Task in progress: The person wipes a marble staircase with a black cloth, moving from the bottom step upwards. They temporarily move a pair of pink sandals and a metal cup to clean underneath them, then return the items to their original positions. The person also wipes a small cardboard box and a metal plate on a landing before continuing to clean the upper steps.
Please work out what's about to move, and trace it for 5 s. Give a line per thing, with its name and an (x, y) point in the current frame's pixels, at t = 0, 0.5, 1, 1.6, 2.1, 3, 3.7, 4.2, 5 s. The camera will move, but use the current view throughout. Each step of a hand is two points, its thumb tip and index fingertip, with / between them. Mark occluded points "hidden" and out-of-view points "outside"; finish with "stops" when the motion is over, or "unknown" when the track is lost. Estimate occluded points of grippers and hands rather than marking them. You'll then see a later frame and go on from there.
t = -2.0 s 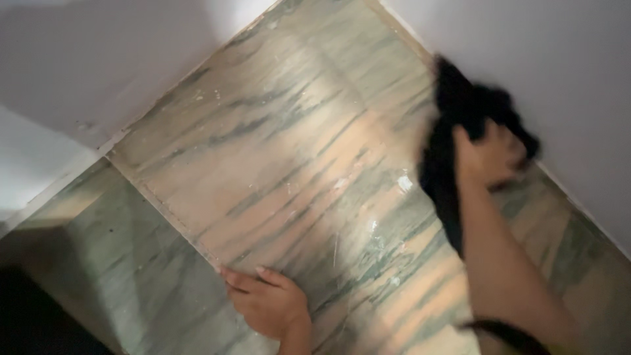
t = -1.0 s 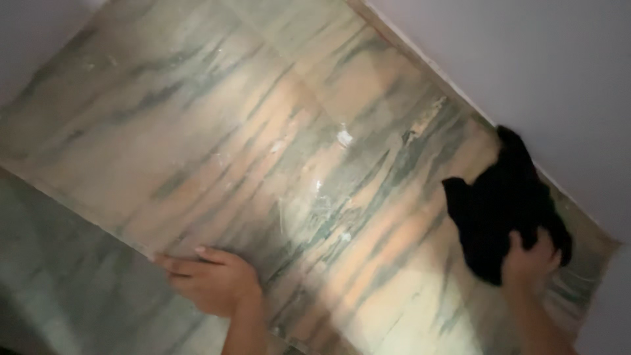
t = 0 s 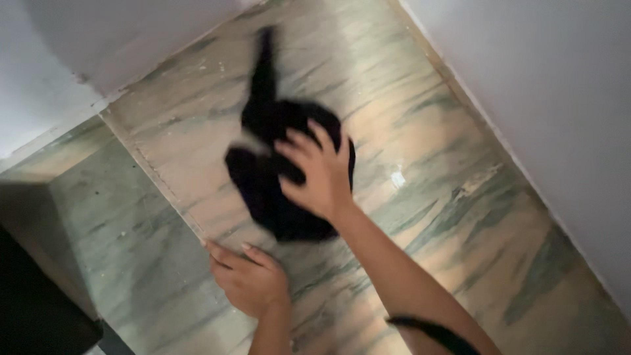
black cloth: (290, 163) (418, 189) (412, 184) (386, 167) (384, 166) (289, 170) (341, 156) (328, 168) (376, 30)
left hand: (245, 243)/(202, 242) (247, 244)/(202, 242) (246, 245)/(201, 242) (228, 238)/(190, 236) (194, 195)/(181, 208) (192, 196)/(170, 209) (189, 195)/(171, 209) (190, 195)/(171, 209) (192, 200)/(192, 218)
right hand: (285, 178)/(284, 143) (431, 169)/(456, 157) (393, 164)/(446, 150) (356, 157)/(390, 135) (353, 148)/(407, 128) (302, 150)/(306, 137) (398, 93)/(425, 82) (339, 185)/(370, 172) (357, 39)/(405, 6)

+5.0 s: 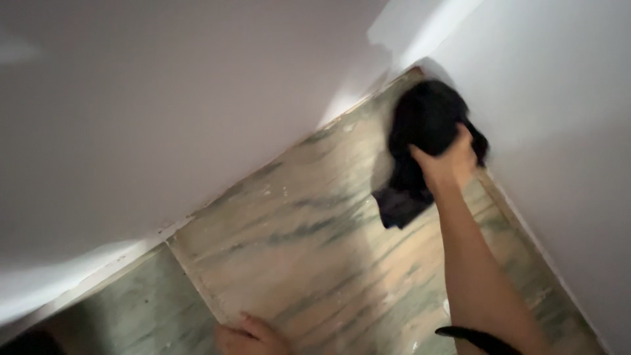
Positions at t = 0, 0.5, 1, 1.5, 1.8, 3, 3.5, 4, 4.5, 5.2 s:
black cloth: (430, 143) (394, 135) (339, 289) (476, 207) (399, 252) (310, 197) (229, 273) outside outside (128, 345)
left hand: (244, 310)/(240, 325) (248, 312)/(227, 321) (245, 311)/(229, 321) (248, 313)/(223, 320) (246, 312)/(223, 320) (253, 306)/(231, 308) (237, 327)/(237, 311) outside outside outside
right hand: (412, 150)/(461, 125) (393, 148)/(413, 102) (359, 322)/(365, 277) (461, 215)/(517, 200) (368, 279)/(424, 251) (288, 216)/(324, 180) (239, 296)/(235, 257) outside outside outside/(80, 331)

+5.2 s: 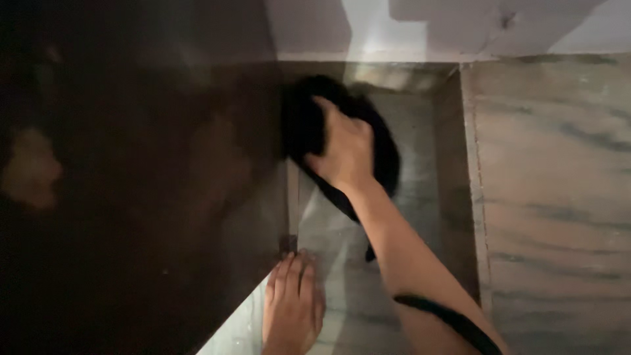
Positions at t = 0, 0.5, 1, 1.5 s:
black cloth: (341, 146) (354, 218) (364, 227) (385, 177)
right hand: (315, 156)/(327, 101) (326, 243)/(317, 201) (327, 231)/(342, 179) (361, 192)/(386, 139)

